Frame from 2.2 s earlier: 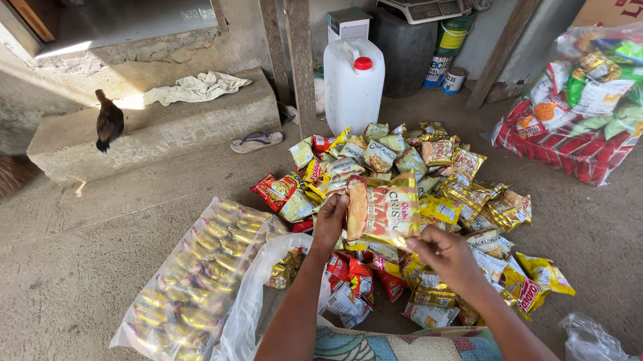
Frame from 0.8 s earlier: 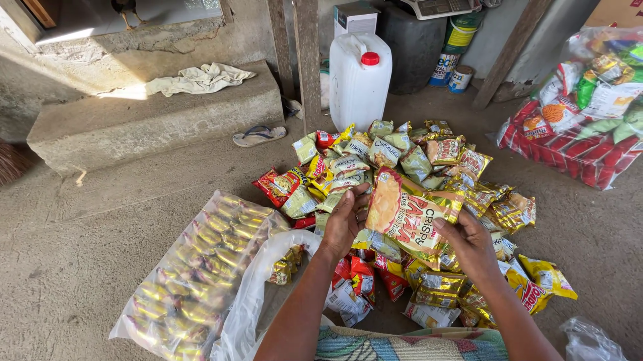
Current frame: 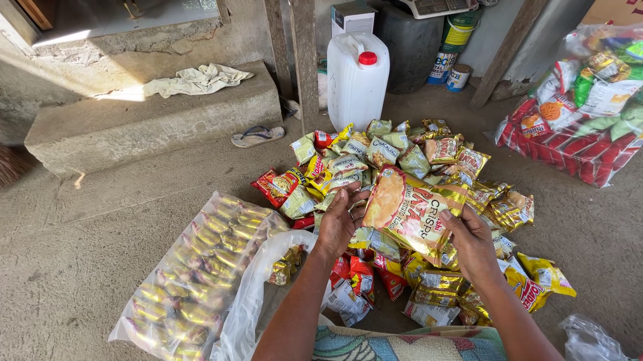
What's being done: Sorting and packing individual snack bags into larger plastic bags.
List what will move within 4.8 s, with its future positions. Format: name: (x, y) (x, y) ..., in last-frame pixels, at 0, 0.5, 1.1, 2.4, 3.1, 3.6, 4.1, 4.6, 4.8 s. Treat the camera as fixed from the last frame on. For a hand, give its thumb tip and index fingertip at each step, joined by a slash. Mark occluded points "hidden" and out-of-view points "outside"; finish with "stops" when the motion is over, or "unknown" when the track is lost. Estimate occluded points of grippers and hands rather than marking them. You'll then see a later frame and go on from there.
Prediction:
gold Crispy Patata snack bag: (410, 211) (400, 207) (390, 207) (395, 201) (382, 236) (384, 238) (344, 183) (370, 200) (373, 205)
left hand: (342, 191)/(359, 185) (387, 222)/(387, 210) (394, 238)/(394, 219) (348, 197)/(352, 197) (356, 200)/(360, 202) (345, 190)/(356, 196) (334, 192)/(341, 185) (356, 202)/(352, 193) (361, 206)/(357, 194)
right hand: (447, 214)/(440, 209) (447, 212)/(437, 207) (432, 220)/(421, 201) (438, 208)/(429, 212) (413, 227)/(412, 229) (413, 227)/(422, 236) (441, 205)/(428, 210) (433, 208)/(417, 211) (413, 222)/(412, 224)

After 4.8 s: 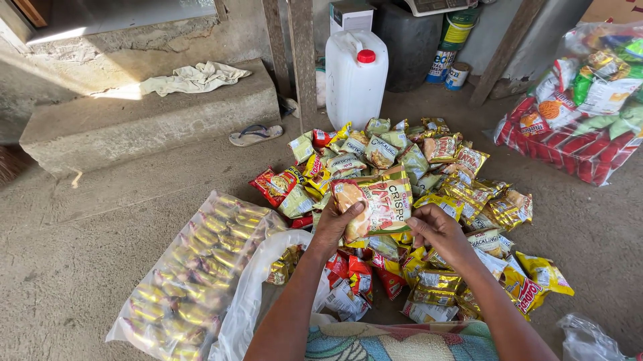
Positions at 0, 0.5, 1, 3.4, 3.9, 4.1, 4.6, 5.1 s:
left hand: (361, 205)/(356, 193) (370, 215)/(363, 194) (375, 212)/(356, 188) unknown
right hand: (413, 221)/(412, 222) (418, 217)/(409, 220) (418, 218)/(428, 218) (279, 294)/(283, 282) (287, 311)/(294, 306) (275, 323)/(277, 322) (282, 326)/(274, 322) (389, 302)/(383, 293)

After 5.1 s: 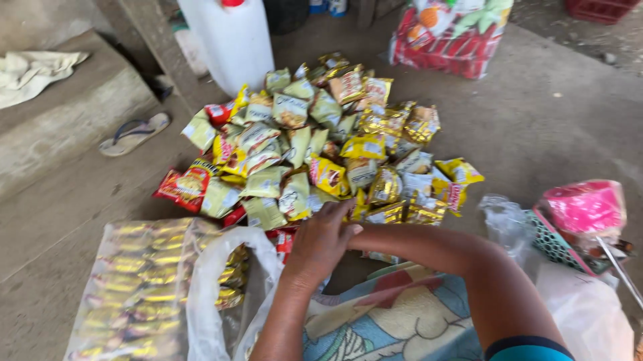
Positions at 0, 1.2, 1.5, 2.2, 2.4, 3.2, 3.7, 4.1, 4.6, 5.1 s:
gold Crispy Patata snack bag: hidden hidden (420, 206) (322, 184) (319, 186) (309, 211) (312, 201) (301, 191) (307, 179) (312, 178)
left hand: (360, 228)/(352, 200) (315, 270)/(310, 240) (329, 267)/(321, 235) (281, 209)/(304, 181) (299, 210)/(265, 175) (269, 189)/(279, 191) (253, 187)/(257, 188) (240, 188)/(250, 193) (254, 189)/(261, 191) (261, 189)/(259, 195)
right hand: (319, 241)/(311, 235) (428, 216)/(424, 187) (423, 208)/(423, 185) (343, 214)/(340, 150) (355, 203)/(339, 165) (339, 205)/(345, 202) (349, 191)/(349, 194) (334, 219)/(334, 219) (340, 201)/(341, 196) (348, 200)/(344, 198)

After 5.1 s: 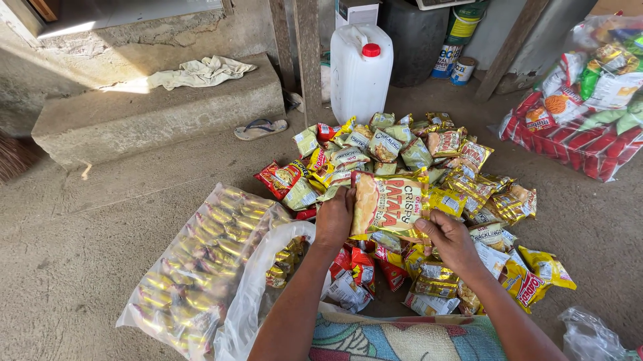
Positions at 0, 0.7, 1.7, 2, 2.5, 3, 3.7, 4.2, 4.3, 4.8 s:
gold Crispy Patata snack bag: (389, 206) (392, 206) (383, 206) (386, 201) (394, 206) (401, 198) (403, 226) (399, 233) (399, 233) (385, 241)
left hand: (351, 191)/(346, 197) (357, 188)/(356, 198) (344, 187)/(347, 194) (343, 185)/(345, 189) (353, 194)/(359, 201) (378, 207)/(370, 189) (391, 233)/(382, 201) (386, 217)/(380, 204) (379, 208)/(378, 204) (356, 198)/(365, 204)
right hand: (420, 223)/(416, 223) (427, 221)/(418, 225) (420, 223)/(418, 230) (427, 222)/(426, 226) (420, 223)/(424, 217) (422, 219)/(426, 215) (435, 212)/(437, 217) (436, 211)/(434, 220) (436, 210)/(433, 220) (407, 233)/(418, 234)

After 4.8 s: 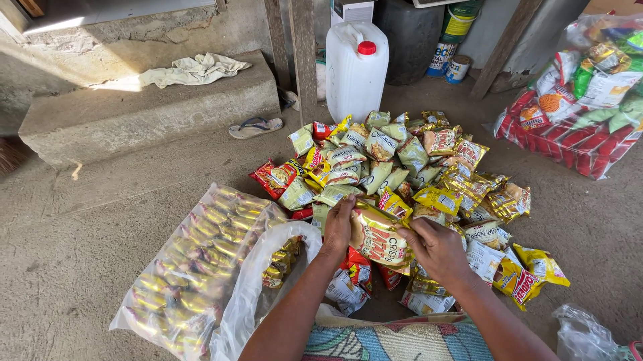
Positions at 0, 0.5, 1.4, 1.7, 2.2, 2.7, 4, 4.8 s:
gold Crispy Patata snack bag: (380, 239) (376, 236) (408, 221) (396, 230) (393, 221) (386, 211) (390, 211) (386, 208)
left hand: (351, 196)/(361, 202) (349, 193)/(364, 194) (354, 202)/(355, 197) (385, 217)/(380, 201) (382, 214)/(376, 197) (380, 216)/(365, 193) (390, 228)/(374, 188) (385, 223)/(366, 185)
right hand: (402, 231)/(413, 232) (387, 248)/(405, 252) (403, 231)/(416, 203) (398, 234)/(403, 210) (400, 231)/(411, 207) (425, 217)/(422, 203) (416, 215)/(412, 219) (415, 219)/(413, 220)

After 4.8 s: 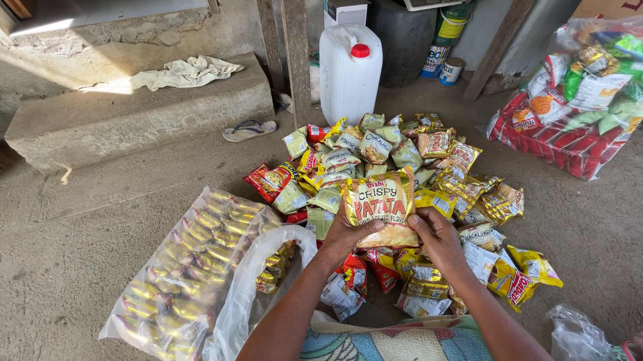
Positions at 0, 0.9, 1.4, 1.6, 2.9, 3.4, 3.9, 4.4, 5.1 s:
gold Crispy Patata snack bag: (382, 209) (389, 241) (393, 224) (394, 219) (408, 219) (410, 214) (405, 214) (365, 219) (341, 223)
left hand: (382, 224)/(362, 186) (386, 257)/(381, 210) (369, 212)/(342, 187) (390, 234)/(366, 204) (382, 228)/(379, 222) (372, 214)/(375, 219) (365, 210)/(367, 214) (329, 199)/(329, 196) (302, 198)/(294, 189)
right hand: (412, 219)/(409, 220) (392, 243)/(411, 203) (398, 224)/(415, 211) (405, 216)/(423, 211) (423, 214)/(437, 208) (428, 210)/(440, 203) (423, 212)/(433, 205) (380, 224)/(386, 204) (350, 229)/(350, 216)

